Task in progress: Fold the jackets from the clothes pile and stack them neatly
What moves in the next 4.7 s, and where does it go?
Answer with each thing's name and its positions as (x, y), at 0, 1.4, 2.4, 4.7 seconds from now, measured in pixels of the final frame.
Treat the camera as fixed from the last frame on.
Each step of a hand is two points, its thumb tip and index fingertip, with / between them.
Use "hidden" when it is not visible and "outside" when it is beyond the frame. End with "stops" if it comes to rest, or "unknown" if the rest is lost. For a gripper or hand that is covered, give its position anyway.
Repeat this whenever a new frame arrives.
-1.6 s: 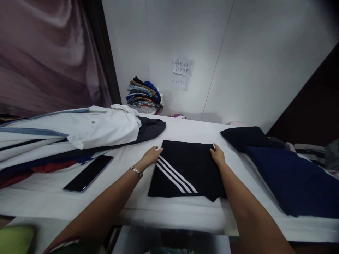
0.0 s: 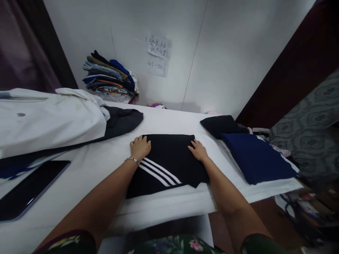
black jacket with white stripes: (167, 162) (172, 162) (168, 160) (189, 150)
left hand: (149, 142)/(147, 139) (145, 146)/(140, 146) (144, 146)/(139, 143) (164, 139)/(164, 137)
right hand: (188, 146)/(190, 141) (196, 147)/(203, 140) (185, 162)/(185, 154) (223, 140)/(224, 126)

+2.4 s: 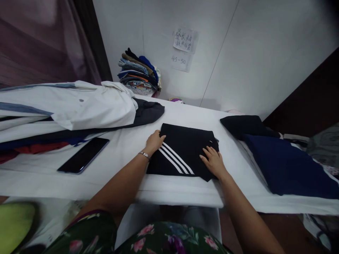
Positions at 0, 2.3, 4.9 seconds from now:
black jacket with white stripes: (184, 151) (208, 144) hidden
white jacket with denim trim: (69, 107) hidden (30, 104)
left hand: (164, 135)/(160, 132) (183, 131)/(183, 129) (131, 119)/(131, 111)
right hand: (201, 156)/(201, 149) (247, 140)/(250, 125) unknown

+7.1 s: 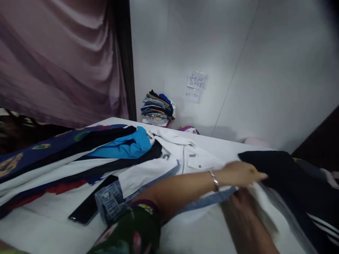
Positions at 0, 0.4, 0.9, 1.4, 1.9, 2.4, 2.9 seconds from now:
white jacket with denim trim: (172, 169) (205, 195) (195, 194) (193, 200) (188, 200) (194, 194) (194, 192)
left hand: (265, 177)/(255, 180) (206, 183)/(199, 170) (161, 165)/(160, 166) (147, 177)/(147, 177) (148, 178)/(148, 178) (147, 173)/(148, 171) (149, 176)/(150, 173)
right hand: (232, 177)/(224, 180) (259, 199)/(252, 194) (260, 205)/(255, 201) (276, 244)/outside (203, 174)/(207, 160) (219, 134)/(217, 137) (213, 158)/(214, 157)

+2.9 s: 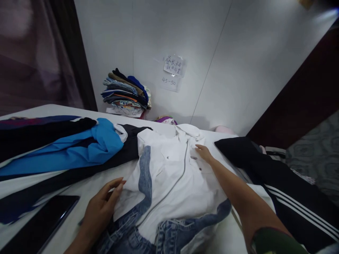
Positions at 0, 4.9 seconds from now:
white jacket with denim trim: (177, 187) (186, 195)
left hand: (122, 186)/(122, 181) (176, 141)/(172, 139)
right hand: (195, 151)/(195, 149) (194, 172)/(193, 164)

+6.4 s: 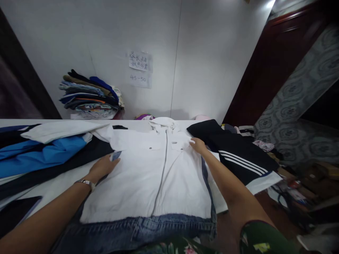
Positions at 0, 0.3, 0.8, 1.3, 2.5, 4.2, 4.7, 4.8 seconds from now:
white jacket with denim trim: (159, 176) (160, 177) (163, 179) (158, 171) (150, 163) hidden (156, 163) (156, 163)
left hand: (119, 158)/(112, 159) (129, 149)/(126, 146) (139, 141)/(136, 138) (131, 133)/(129, 131) (171, 227)/(179, 197) (183, 171)/(182, 172) (179, 177)/(179, 166) (179, 177)/(179, 166)
right hand: (190, 143)/(189, 140) (190, 142)/(193, 140) (187, 145)/(188, 144) (178, 134)/(179, 134) (203, 166)/(208, 157) unknown

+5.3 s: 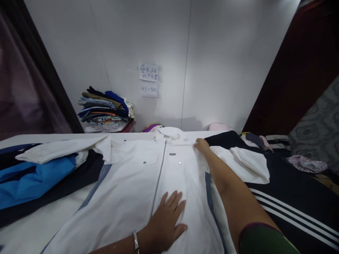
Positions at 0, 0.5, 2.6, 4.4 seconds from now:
white jacket with denim trim: (156, 192) (156, 194) (149, 214) (135, 224)
left hand: (184, 228)/(188, 203) (185, 229)/(189, 203) (62, 253)/(55, 243) unknown
right hand: (194, 146)/(195, 144) (185, 153)/(184, 146) outside/(228, 248) (264, 146)/(257, 146)

